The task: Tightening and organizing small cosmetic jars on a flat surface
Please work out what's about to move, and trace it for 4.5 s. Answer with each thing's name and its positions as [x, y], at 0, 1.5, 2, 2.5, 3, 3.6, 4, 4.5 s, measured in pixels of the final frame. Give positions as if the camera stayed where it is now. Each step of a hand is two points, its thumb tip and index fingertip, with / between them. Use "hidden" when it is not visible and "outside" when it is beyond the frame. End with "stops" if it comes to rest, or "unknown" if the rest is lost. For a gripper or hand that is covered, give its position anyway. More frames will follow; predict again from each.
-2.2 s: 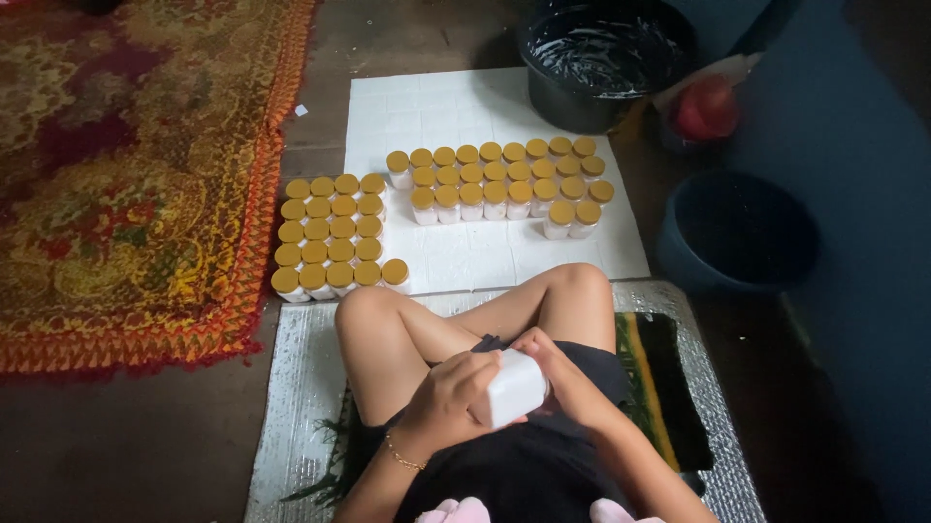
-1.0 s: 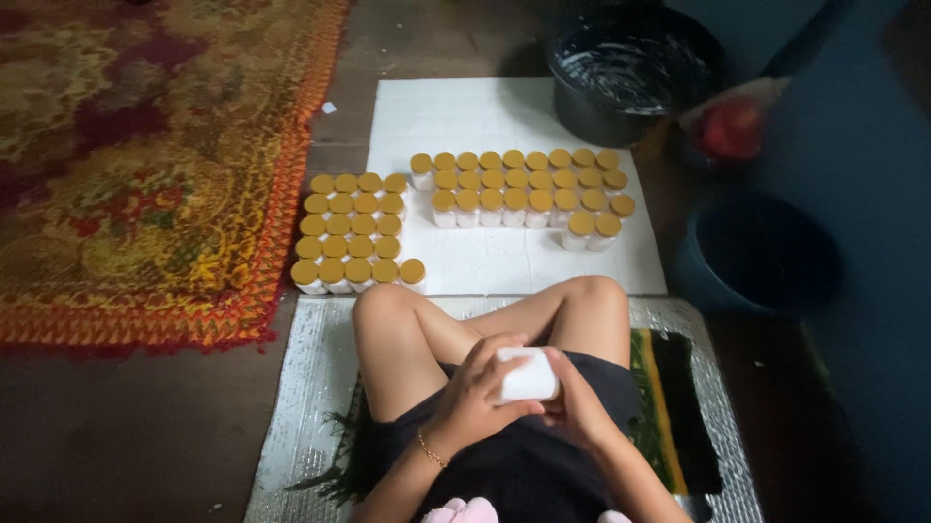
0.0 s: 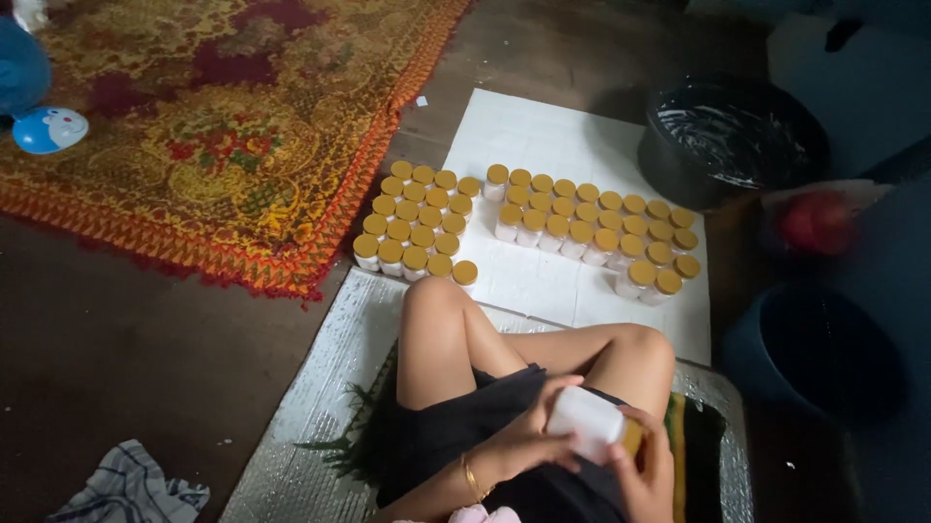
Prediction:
white jar with gold lid: [594, 427] [559, 439] [563, 414] [572, 425] [562, 408] [583, 410] [576, 421] [586, 408]
left hand: [575, 439]/[577, 381] [572, 479]/[566, 441] [575, 427]/[562, 381] [592, 474]/[582, 421] [562, 401]/[558, 383] [590, 446]/[573, 369] [583, 423]/[567, 395] [588, 445]/[581, 368]
right hand: [611, 449]/[624, 413] [582, 419]/[554, 455] [573, 444]/[586, 409] [604, 408]/[570, 397] [577, 434]/[597, 390] [614, 422]/[602, 392] [599, 437]/[608, 405] [617, 418]/[609, 393]

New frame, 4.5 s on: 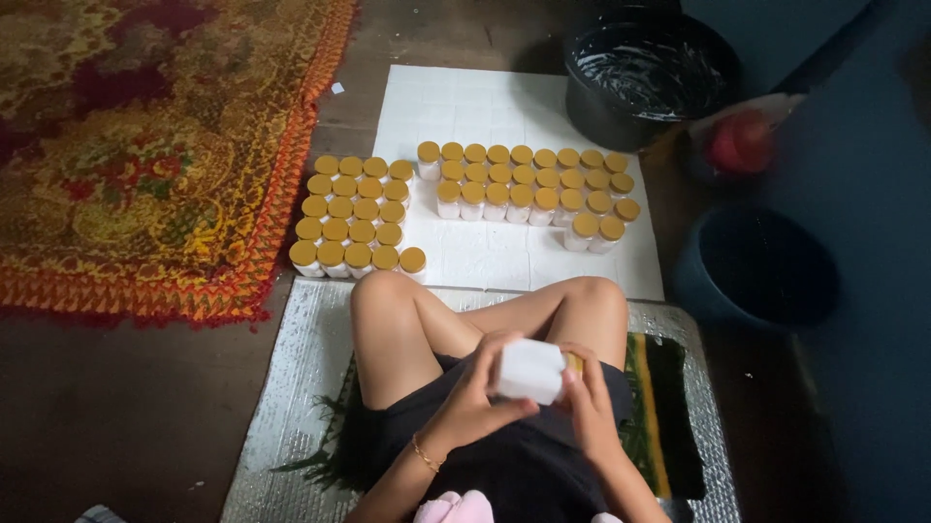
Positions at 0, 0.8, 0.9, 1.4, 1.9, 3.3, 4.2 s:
white jar with gold lid: [535, 372] [532, 388] [531, 390] [528, 373] [525, 383] [504, 381] [510, 376]
left hand: [538, 409]/[521, 336] [559, 420]/[534, 370] [556, 424]/[537, 378] [517, 396]/[503, 323] [549, 405]/[510, 355] [503, 374]/[496, 343] [528, 386]/[499, 346]
right hand: [569, 374]/[559, 351] [567, 367]/[540, 370] [561, 370]/[534, 373] [555, 375]/[546, 348] [560, 383]/[544, 362] [521, 402]/[534, 359] [539, 374]/[529, 356]

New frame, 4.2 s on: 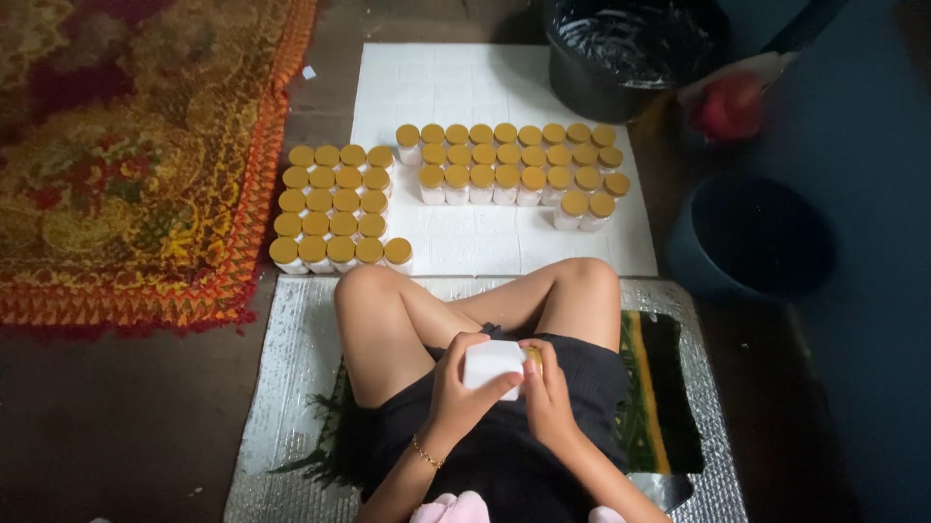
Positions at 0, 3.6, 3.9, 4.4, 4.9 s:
white jar with gold lid: [500, 369] [350, 243] stops
white jar with gold lid: [409, 144] [340, 145] [340, 318] [418, 451] [442, 432]
left hand: [519, 379]/[488, 340] [292, 398]/[295, 389] [340, 358]/[353, 331] [430, 387]/[466, 401] [444, 393]/[459, 390]
right hand: [531, 364]/[520, 346] [393, 166]/[397, 150] [410, 308]/[412, 275] [477, 460]/[459, 398] [501, 401]/[507, 420]

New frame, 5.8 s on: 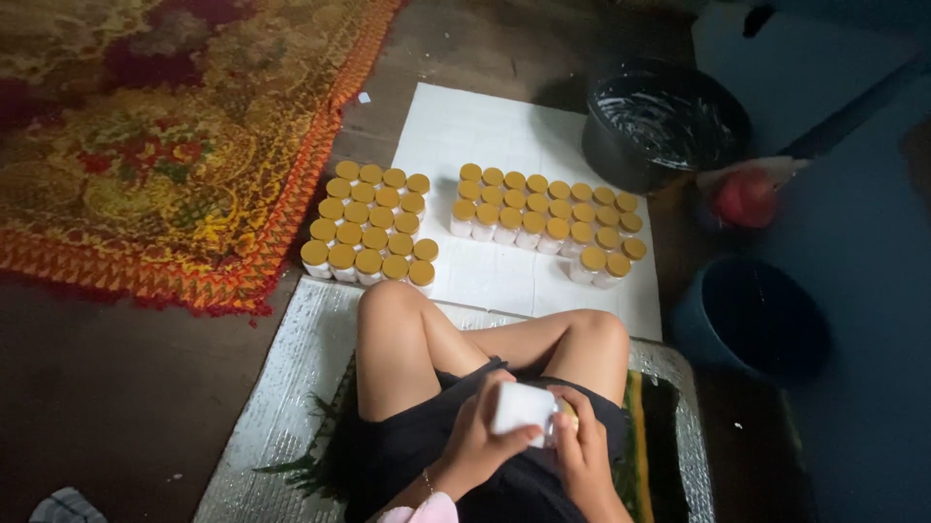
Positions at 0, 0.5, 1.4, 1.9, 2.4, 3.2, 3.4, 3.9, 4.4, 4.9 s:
white jar with gold lid: [531, 415] [531, 429] [514, 404] [511, 405] [531, 411] [523, 415] [537, 384] [523, 419] [524, 389] [527, 397]
left hand: [537, 432]/[516, 383] [498, 389]/[523, 382] [538, 424]/[505, 381] [510, 393]/[506, 373] [545, 447]/[561, 400] [539, 448]/[540, 381] [502, 396]/[510, 344] [537, 457]/[539, 386] [523, 394]/[514, 353] [537, 432]/[533, 372]
right hand: [560, 419]/[549, 394] [546, 437]/[552, 390] [550, 392]/[526, 391] [530, 420]/[539, 386] [556, 383]/[516, 390] [565, 391]/[531, 377] [553, 406]/[558, 364] [564, 406]/[536, 389] [537, 420]/[557, 374] [564, 390]/[542, 367]

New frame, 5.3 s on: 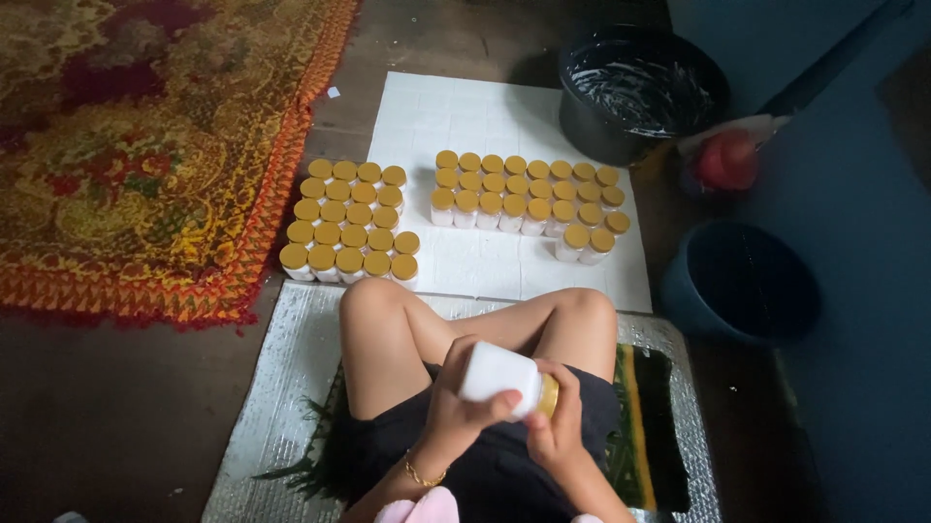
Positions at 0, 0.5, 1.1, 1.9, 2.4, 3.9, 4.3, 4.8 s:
white jar with gold lid: [508, 382] [506, 376] [516, 417] [524, 391] [526, 351] [517, 377] [504, 363] [515, 384]
left hand: [514, 399]/[491, 347] [496, 396]/[494, 328] [537, 451]/[524, 417] [549, 424]/[521, 361] [513, 370]/[497, 316] [521, 421]/[517, 335] [499, 365]/[496, 323] [526, 425]/[531, 349]
right hand: [534, 410]/[538, 365] [524, 408]/[535, 357] [548, 394]/[520, 378] [572, 391]/[541, 364] [544, 378]/[547, 341] [560, 370]/[527, 355] [510, 403]/[541, 354] [557, 364]/[520, 355]

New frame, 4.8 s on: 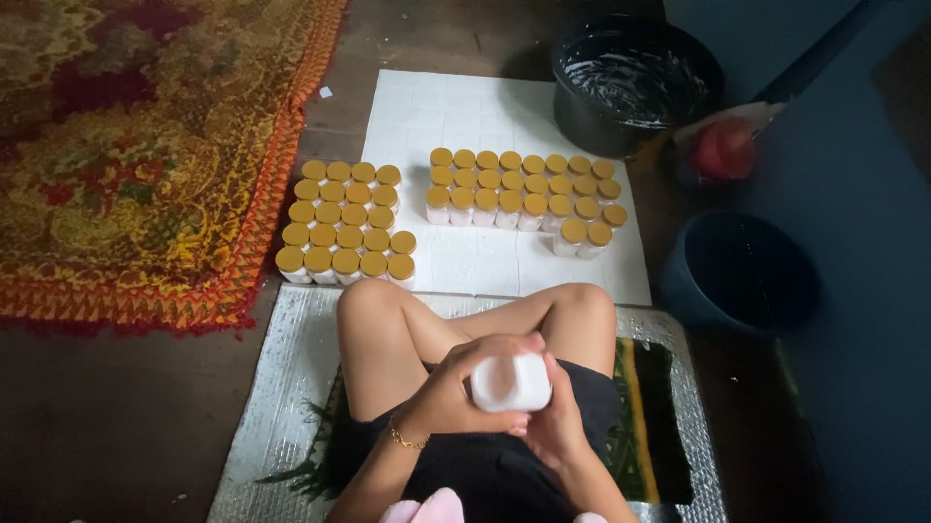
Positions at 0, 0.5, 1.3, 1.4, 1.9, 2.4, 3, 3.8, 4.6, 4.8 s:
white jar with gold lid: [512, 382] [514, 388] [525, 384] [519, 390] [515, 410] [540, 404] [544, 375] [513, 398] [516, 383] [512, 387]
left hand: [523, 424]/[527, 348] [506, 380]/[512, 359] [515, 387]/[509, 350] [512, 386]/[503, 353] [529, 443]/[527, 388] [541, 424]/[515, 360] [543, 395]/[508, 328] [523, 433]/[522, 367] [532, 410]/[517, 354] [512, 420]/[530, 365]
right hand: [555, 361]/[518, 353] [518, 412]/[535, 368] [539, 415]/[557, 368] [532, 424]/[552, 379] [543, 385]/[518, 403] [565, 440]/[587, 391] [593, 370]/[571, 355] [550, 370]/[516, 374] [560, 377]/[537, 362] [545, 360]/[511, 367]

